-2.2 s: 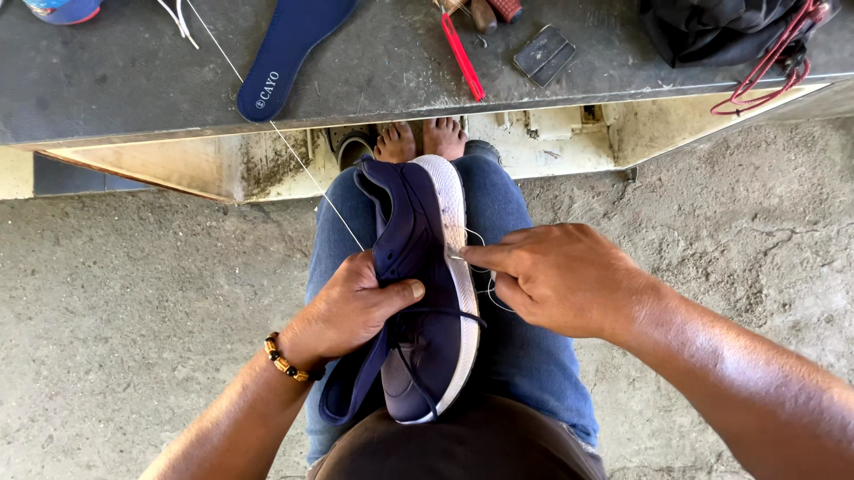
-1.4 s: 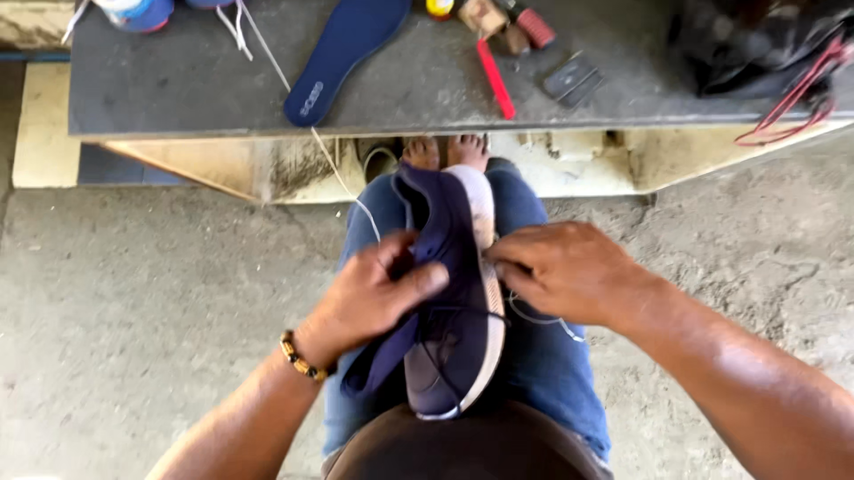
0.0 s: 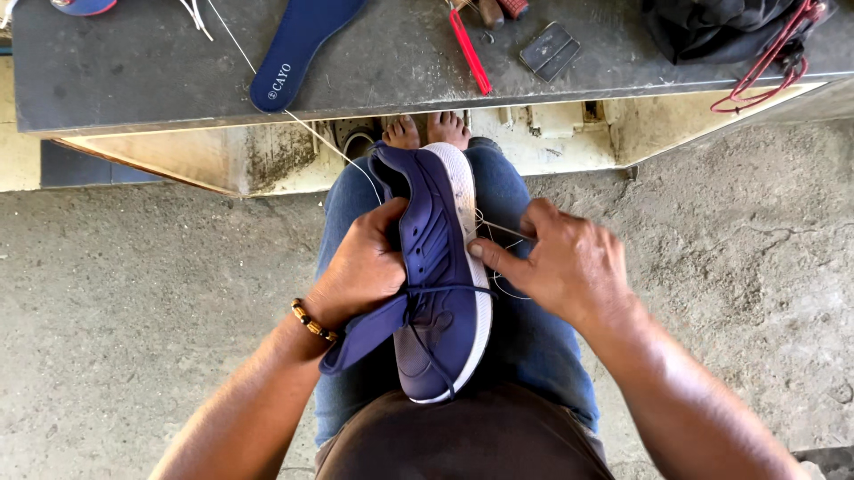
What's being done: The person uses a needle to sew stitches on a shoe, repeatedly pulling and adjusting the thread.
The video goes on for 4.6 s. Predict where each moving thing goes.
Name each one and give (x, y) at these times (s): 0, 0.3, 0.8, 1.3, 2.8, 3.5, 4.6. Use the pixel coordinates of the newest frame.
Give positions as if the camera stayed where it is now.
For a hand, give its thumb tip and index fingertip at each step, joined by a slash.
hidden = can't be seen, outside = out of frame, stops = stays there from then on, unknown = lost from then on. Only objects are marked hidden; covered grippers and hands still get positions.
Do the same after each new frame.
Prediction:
stitching needle with handle (awl): (516, 235) (599, 210) (491, 245) (501, 237) (485, 242) (490, 244) (494, 237)
white thread: (354, 165) (516, 227) (328, 219) (367, 238) (478, 230) (319, 219) (488, 247)
blue CAYO insole: (302, 37) (313, 23) (354, 56) stops
left hand: (441, 254)/(432, 235) (451, 254)/(437, 237) (258, 201)/(262, 181) (360, 227)/(357, 201) (392, 236)/(386, 211) (396, 269)/(405, 209) (389, 223)/(375, 198)
right hand: (476, 249)/(525, 242) (581, 224)/(568, 244) (459, 272)/(484, 257) (505, 247)/(497, 240) (491, 253)/(484, 246) (471, 265)/(481, 247) (503, 249)/(493, 238)

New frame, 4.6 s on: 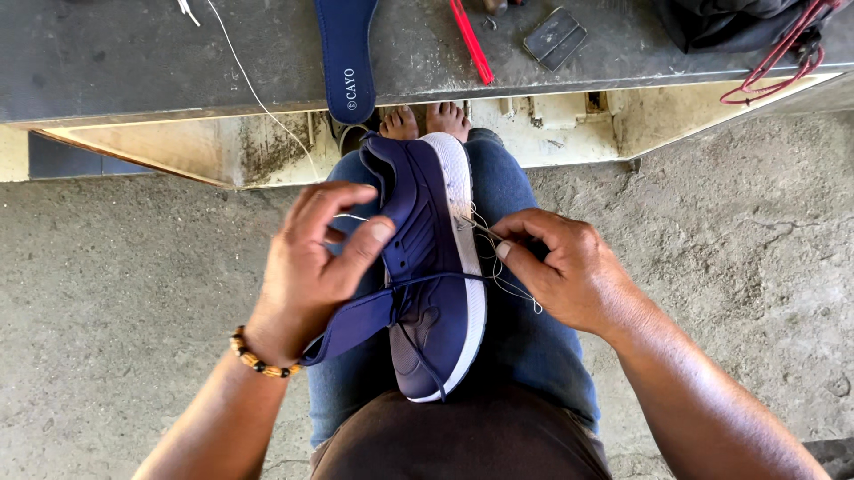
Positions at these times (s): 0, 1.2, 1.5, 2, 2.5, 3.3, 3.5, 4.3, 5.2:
navy sneaker with white sole: (428, 267) (430, 268) (430, 268) (427, 265) (435, 253) (434, 259) (434, 258) (442, 251) (444, 256)
stitching needle with handle (awl): (494, 236) (501, 254) (505, 248) (512, 225) (498, 225) (469, 214) (562, 194) (509, 239) (507, 245)
white thread: (487, 247) (495, 262) (497, 258) (334, 202) (329, 209) (326, 218) (322, 219) (324, 226) (324, 218)
left hand: (383, 222)/(369, 195) (405, 246)/(386, 241) (399, 255)/(375, 256) (280, 198)/(285, 192) (434, 250)/(429, 233) (436, 259)/(427, 264) (432, 255)/(428, 251) (452, 236)/(454, 223) (464, 240)/(451, 234)
right hand: (503, 248)/(492, 237) (520, 256)/(501, 254) (521, 259)/(506, 247) (526, 238)/(513, 230) (511, 232)/(492, 214) (483, 230)/(491, 230) (549, 226)/(548, 241) (477, 261)/(486, 208) (478, 263)/(482, 220)

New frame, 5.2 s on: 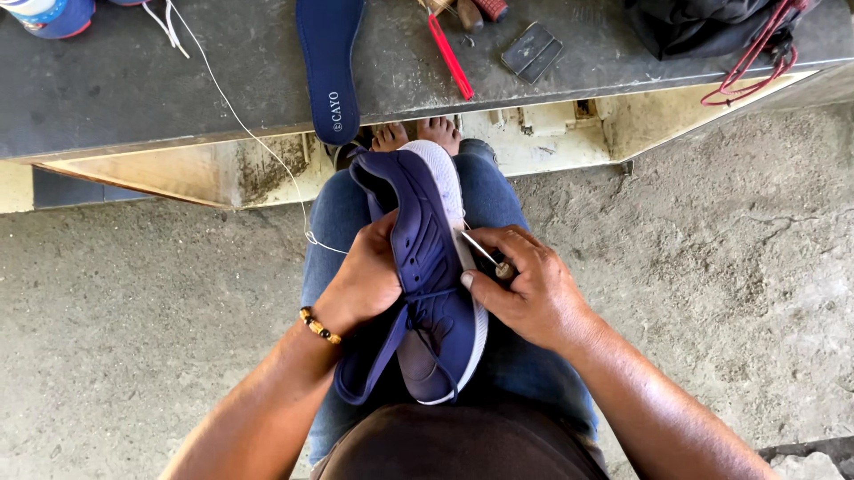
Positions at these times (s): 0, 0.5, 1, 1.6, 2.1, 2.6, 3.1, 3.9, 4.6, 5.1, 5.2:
stitching needle with handle (awl): (491, 257) (490, 259) (489, 248) (485, 254) (458, 243) (453, 241) (461, 240) (464, 237) (456, 238) (489, 239) (496, 231)
white thread: (312, 239) (312, 237) (307, 239) (307, 239) (307, 239) (307, 239) (335, 250) (361, 226) (358, 235) (312, 226) (313, 228)
left hand: (449, 254)/(436, 249) (410, 233)/(407, 230) (430, 268)/(429, 252) (426, 274)/(427, 262) (426, 273)/(423, 267) (416, 266)/(410, 253) (306, 253)/(306, 251) (346, 254)/(350, 250) (341, 226)/(357, 221) (399, 258)/(417, 238) (400, 251)/(414, 232)
right hand: (464, 276)/(466, 234) (464, 275)/(463, 235) (498, 260)/(477, 239) (495, 262)/(475, 242) (487, 261)/(475, 254) (457, 257)/(468, 252) (472, 250)/(464, 235) (464, 249)/(464, 235) (458, 250)/(460, 235) (461, 248)/(496, 240) (461, 249)/(521, 237)

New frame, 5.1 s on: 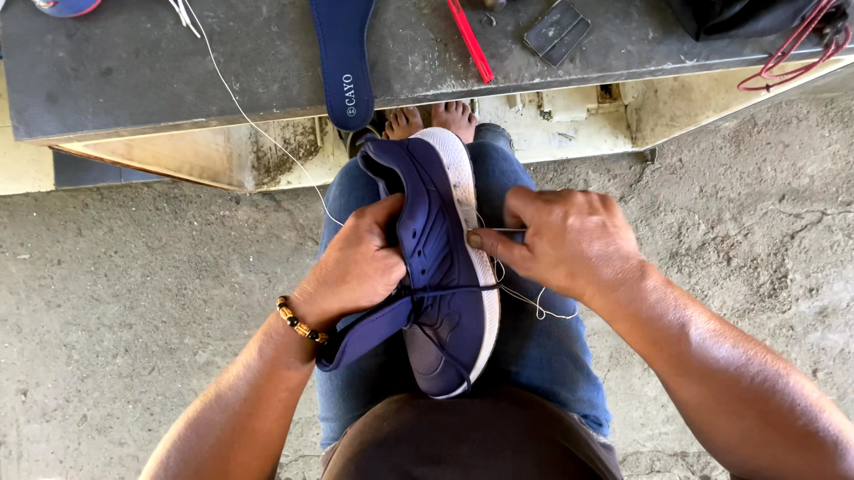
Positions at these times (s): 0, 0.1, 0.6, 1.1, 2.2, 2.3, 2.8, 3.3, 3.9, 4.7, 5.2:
navy sneaker with white sole: (440, 263) (441, 264) (438, 263) (437, 262) (437, 263) (436, 264) (445, 263) (434, 243) (442, 234) (456, 244) (438, 236)
stitching needle with handle (awl): (510, 231) (518, 223) (532, 214) (503, 232) (512, 247) (502, 268) (515, 271) (494, 276) (487, 283) (502, 279) (497, 271)
white thread: (328, 213) (329, 216) (504, 225) (352, 220) (485, 235) (481, 228) (323, 225) (303, 177) stops
left hand: (416, 248)/(435, 228) (417, 241)/(432, 222) (370, 234)/(390, 194) (320, 221)/(321, 192) (391, 234)/(392, 194) (395, 235)/(392, 197) (396, 237)/(400, 201) (390, 235)/(396, 201) (400, 213)/(406, 188) (406, 239)/(391, 190) (394, 239)/(369, 193)
right hand: (480, 239)/(517, 232) (481, 240)/(544, 229) (529, 236)/(526, 251) (511, 236)/(500, 230) (514, 276)/(503, 252) (484, 289)/(488, 253) (479, 287)/(495, 232) (469, 288)/(481, 218) (463, 291)/(489, 225) (485, 283)/(498, 222) (477, 276)/(478, 213)

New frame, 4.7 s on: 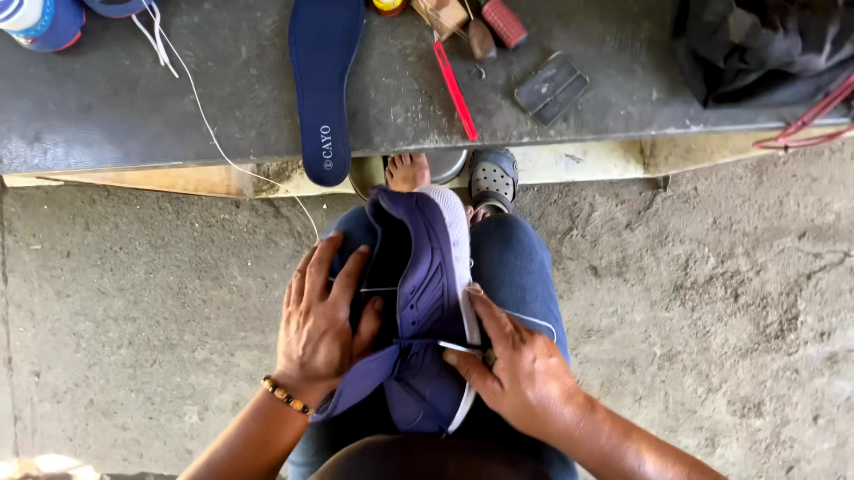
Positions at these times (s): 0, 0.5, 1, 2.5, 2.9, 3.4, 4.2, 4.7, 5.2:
navy sneaker with white sole: (427, 307) (410, 295) (397, 314) (383, 330) (356, 354) (369, 358) (381, 327) stops
stitching needle with handle (awl): (470, 349) (465, 341) (455, 331) (442, 345) (415, 386) (434, 397) (455, 351) (442, 340) (440, 336)
left hand: (376, 299)/(363, 248) (363, 301)/(340, 252) (349, 319)/(314, 270) (333, 345)/(292, 290) (327, 342)/(283, 286) (316, 367)/(298, 317) (381, 354)/(400, 326) (382, 361)/(392, 350) (380, 363)/(396, 343)
right hand: (451, 353)/(473, 286) (445, 344)/(454, 274) (431, 340)/(442, 275) (414, 354)/(427, 293) (392, 391)/(403, 324) (411, 407)/(422, 344) (463, 376)/(455, 355) (456, 360)/(433, 326) (463, 354)/(433, 324)

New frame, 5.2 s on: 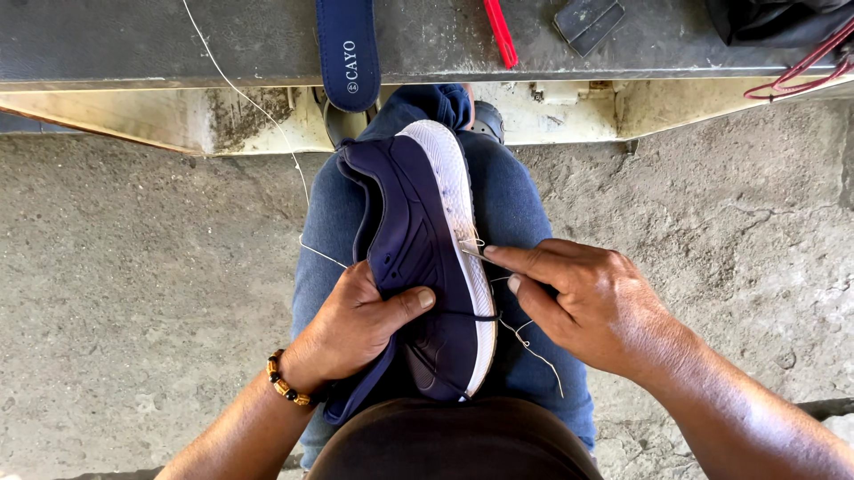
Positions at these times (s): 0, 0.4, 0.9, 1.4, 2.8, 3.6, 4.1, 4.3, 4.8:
stitching needle with handle (awl): (496, 263) (515, 265) (495, 254) (516, 258) (495, 233) (474, 234) (458, 224) (479, 232) (487, 234)
white thread: (303, 243) (303, 243) (303, 243) (303, 243) (303, 243) (303, 243) (303, 243) (303, 243) (318, 184)
left hand: (433, 294)/(443, 276) (428, 295)/(442, 268) (424, 298)/(437, 262) (418, 283)/(399, 210) (413, 269)/(425, 252) (411, 272)/(419, 261) (415, 276)/(416, 258) (402, 258)/(420, 235) (445, 256)/(442, 235)
right hand: (523, 278)/(488, 251) (537, 277)/(505, 253) (510, 269)/(489, 244) (530, 272)/(520, 263) (517, 253)/(491, 225) (506, 253)/(479, 232) (477, 251)/(490, 250) (493, 250)/(479, 241) (513, 243)/(471, 230)

